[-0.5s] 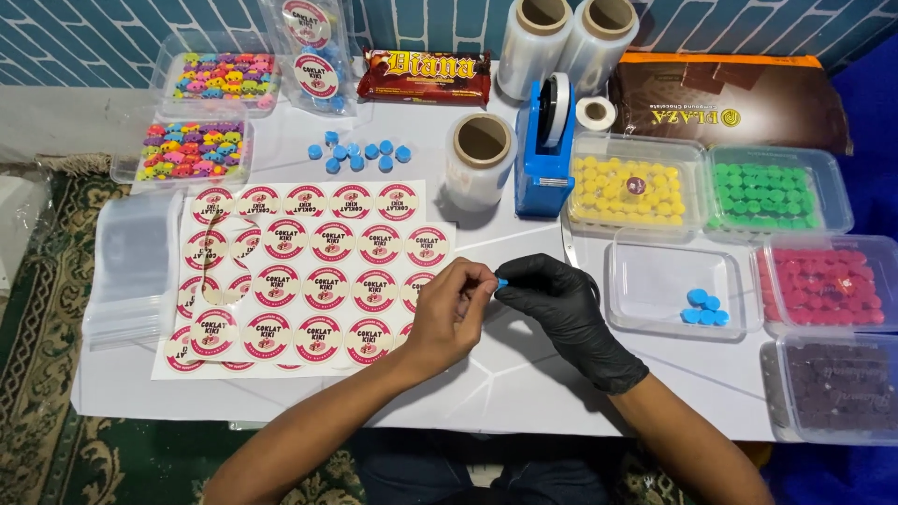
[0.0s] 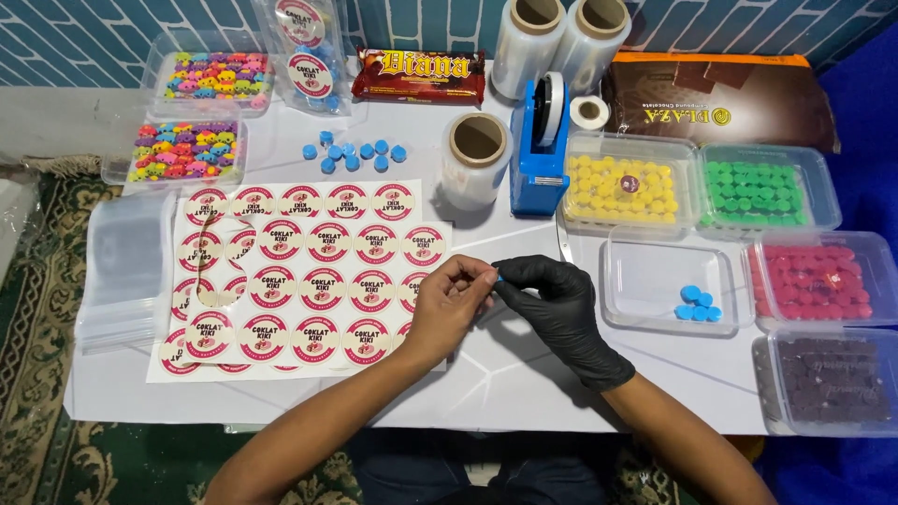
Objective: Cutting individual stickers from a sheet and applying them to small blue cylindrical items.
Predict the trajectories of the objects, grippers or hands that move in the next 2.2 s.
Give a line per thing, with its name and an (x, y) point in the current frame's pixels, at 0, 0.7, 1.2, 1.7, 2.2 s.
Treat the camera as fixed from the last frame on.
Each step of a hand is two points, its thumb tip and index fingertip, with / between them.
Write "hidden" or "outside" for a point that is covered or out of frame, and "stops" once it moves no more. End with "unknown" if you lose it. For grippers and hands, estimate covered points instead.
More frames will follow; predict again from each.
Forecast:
left hand: (491, 281)/(493, 281) (493, 279)/(494, 265) (493, 282)/(494, 272) (498, 285)/(501, 264) (494, 282)/(490, 270)

